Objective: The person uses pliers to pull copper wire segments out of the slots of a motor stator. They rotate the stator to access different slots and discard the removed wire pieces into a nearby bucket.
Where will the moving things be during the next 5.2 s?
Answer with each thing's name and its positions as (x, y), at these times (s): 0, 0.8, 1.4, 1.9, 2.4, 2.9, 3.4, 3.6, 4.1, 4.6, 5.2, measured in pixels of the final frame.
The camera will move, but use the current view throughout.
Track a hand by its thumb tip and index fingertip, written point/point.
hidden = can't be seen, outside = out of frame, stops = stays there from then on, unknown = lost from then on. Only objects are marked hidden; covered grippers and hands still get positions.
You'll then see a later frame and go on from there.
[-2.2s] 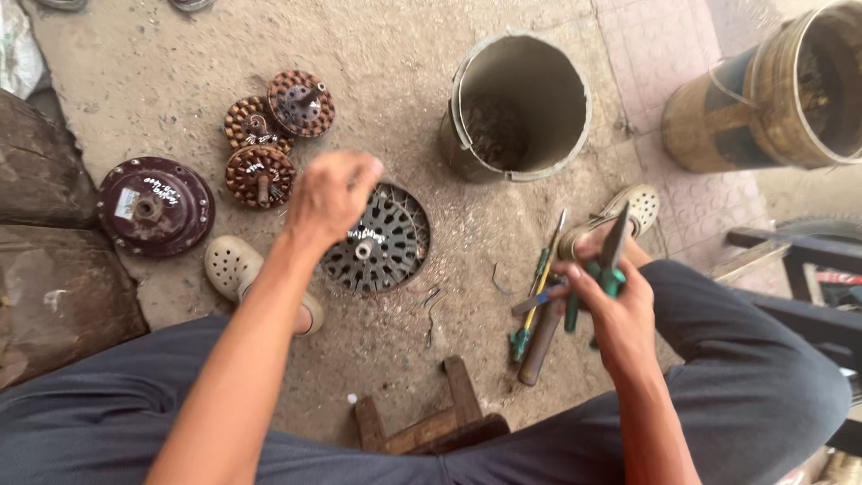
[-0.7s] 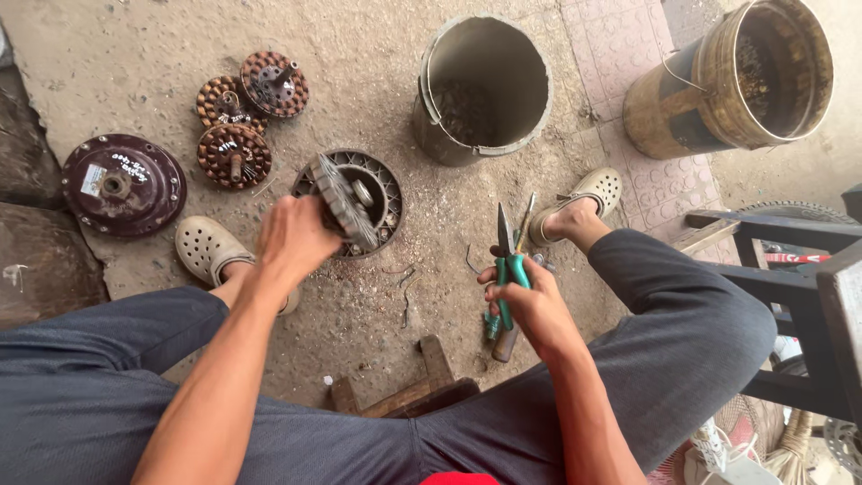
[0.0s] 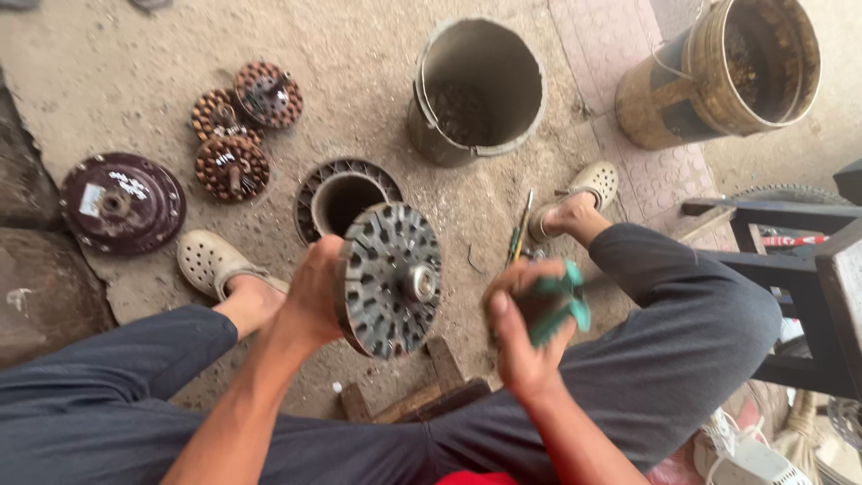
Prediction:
green-handled needle-nose pliers: (566, 294) (421, 313) (496, 331) (559, 267) (540, 268) (441, 243) (416, 258) (386, 310) (355, 254) (354, 246) (353, 263)
bare grey slotted stator: (391, 280) (349, 256) (355, 258) (353, 210) (355, 218) (343, 216) stops
left hand: (390, 293)/(369, 286) (350, 258)/(311, 282) (338, 226)/(316, 267) (312, 204)/(318, 208) (337, 229)/(338, 205) (282, 227)/(273, 199) (278, 236)/(257, 231) (264, 234)/(243, 233) (258, 237)/(231, 243) stops
right hand: (501, 288)/(521, 282) (429, 362)/(444, 338) (454, 331)/(476, 284) (514, 299)/(525, 290) (498, 301)/(509, 291) (418, 258)/(438, 235) (426, 300)/(400, 267) (403, 353)/(372, 321) (352, 278)/(335, 269) (353, 270)/(342, 268) (353, 300)/(342, 284)

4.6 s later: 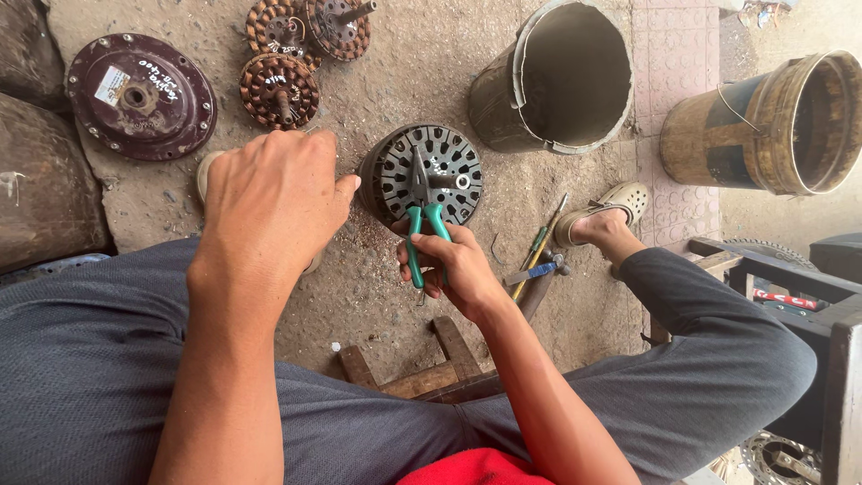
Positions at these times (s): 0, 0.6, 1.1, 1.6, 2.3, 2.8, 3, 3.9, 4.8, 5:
green-handled needle-nose pliers: (423, 210) (420, 228) (424, 222) (424, 210) (459, 281) (503, 288) (506, 285) (471, 201) (508, 194) (650, 202)
left hand: (352, 179)/(316, 176) (353, 180)/(317, 178) (352, 178)/(315, 179) (351, 178)/(314, 180) (388, 163)/(360, 156) (421, 148)/(414, 146) (413, 130)/(414, 139) (397, 187)/(362, 153) (439, 199)/(442, 191) (438, 197)/(435, 192)
right hand: (419, 235)/(401, 229) (415, 268)/(399, 247) (420, 262)/(406, 239) (417, 233)/(408, 237) (456, 311)/(441, 290) (495, 315)/(480, 300) (499, 314)/(483, 298) (484, 221)/(466, 226) (508, 212)/(494, 217) (643, 237)/(609, 223)

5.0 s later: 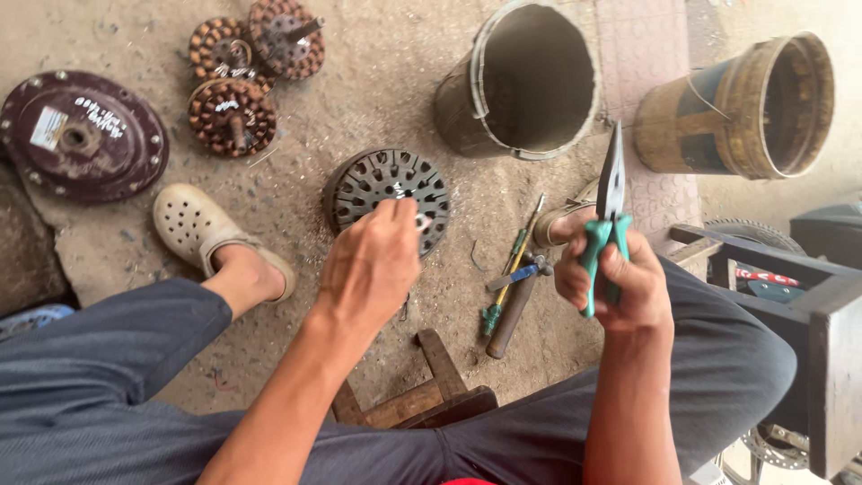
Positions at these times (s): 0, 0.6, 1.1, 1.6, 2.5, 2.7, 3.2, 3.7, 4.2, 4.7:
green-handled needle-nose pliers: (609, 221) (501, 270) (464, 306) (455, 308) (484, 309) (525, 294) (490, 303) (478, 308) (466, 291) (465, 296)
bare grey slotted stator: (392, 201) (408, 207) (411, 206) (404, 205) (398, 207) (398, 205) (394, 202) (180, 157) outside (148, 259)
left hand: (401, 225)/(399, 220) (430, 232)/(420, 211) (436, 226)/(423, 210) (431, 224)/(417, 214) (428, 227)/(415, 215) (428, 225)/(413, 215) (424, 222)/(414, 202) (163, 161)/(140, 156) outside (61, 212)/(20, 192)
right hand: (605, 257)/(572, 244) (501, 297)/(493, 291) (465, 334)/(470, 340) (458, 330)/(451, 336) (487, 326)/(472, 331) (519, 310)/(513, 314) (497, 327)/(496, 314) (477, 331)/(478, 329) (467, 311)/(469, 312) (466, 313)/(468, 319)

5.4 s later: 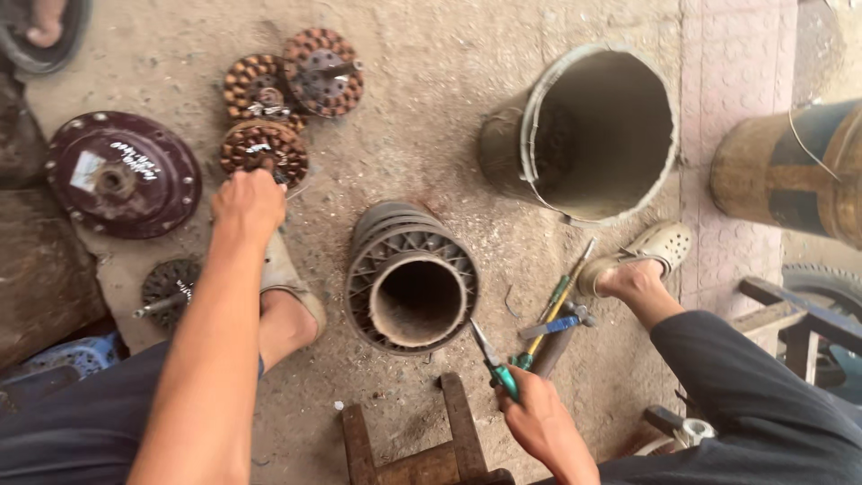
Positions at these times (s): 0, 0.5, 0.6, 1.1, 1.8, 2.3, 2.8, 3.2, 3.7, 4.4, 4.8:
green-handled needle-nose pliers: (494, 366) (501, 372) (502, 372) (518, 393) (521, 365) (526, 365) (536, 367) (519, 352) (515, 345) (500, 351) (498, 349)
copper-wound stator with white marking: (264, 156) (268, 189) (273, 197) (396, 301) (443, 281) (439, 268) stops
left hand: (279, 185)/(265, 184) (246, 181)/(248, 180) (247, 186)/(249, 186) (326, 335)/(361, 294) (451, 306)/(464, 269) (459, 247)/(429, 201) (455, 246)/(436, 209) stops
right hand: (503, 389)/(503, 388) (507, 394)/(506, 388) (507, 397)/(508, 395) (522, 422)/(523, 409) (530, 392)/(517, 366) (550, 397)/(536, 390) (558, 417)/(512, 333) (524, 378)/(501, 338) (522, 347)/(510, 319) (504, 377)/(495, 341) (474, 381)/(479, 353)

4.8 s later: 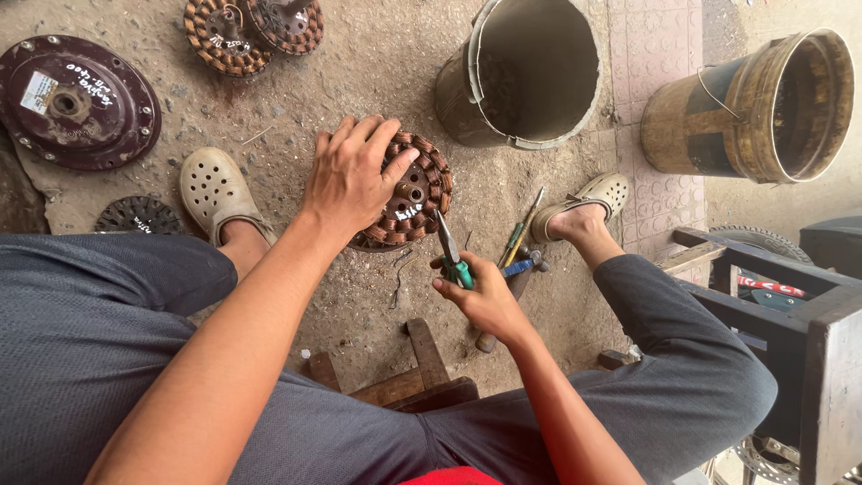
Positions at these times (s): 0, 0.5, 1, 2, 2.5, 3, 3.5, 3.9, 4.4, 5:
green-handled needle-nose pliers: (454, 261) (461, 269) (446, 274) (451, 275) (467, 280) (479, 272) (469, 273) (472, 260) (459, 267) (510, 268)
right hand: (433, 288)/(437, 270) (459, 306)/(462, 283) (463, 299)/(430, 298) (456, 294)/(435, 302) (468, 314)/(482, 276) (483, 311)/(472, 295) (463, 291)/(470, 273) (477, 271)/(464, 288) (472, 288)/(424, 262) (496, 301)/(480, 284)

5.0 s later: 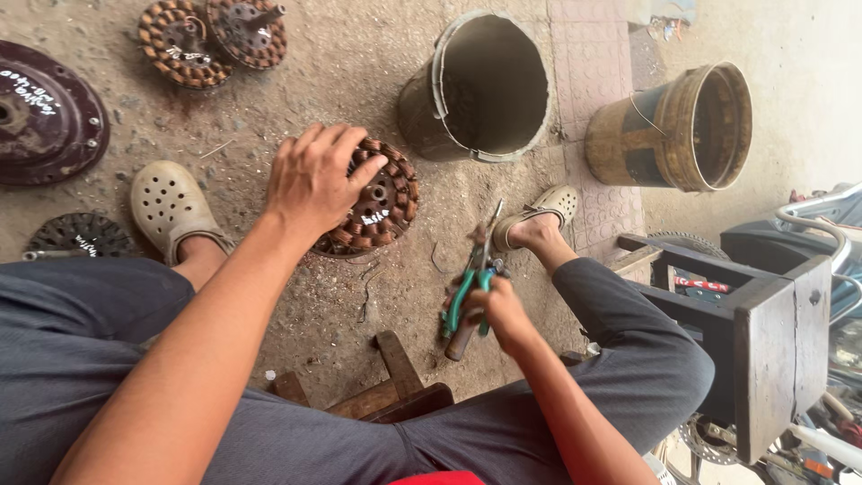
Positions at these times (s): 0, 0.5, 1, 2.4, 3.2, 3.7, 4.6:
green-handled needle-nose pliers: (478, 269) (522, 170) (453, 252) (450, 233) (431, 244) (439, 254) (451, 230)
left hand: (381, 161)/(358, 137) (384, 149)/(360, 127) (382, 158)/(374, 118) (377, 156)/(365, 124) (376, 159)/(365, 129) stops
right hand: (466, 302)/(450, 286) (518, 189)/(527, 169) (457, 272)/(444, 241) (480, 237)/(475, 249) (421, 255)/(438, 267) (486, 278)/(419, 261) (479, 257)/(468, 218)

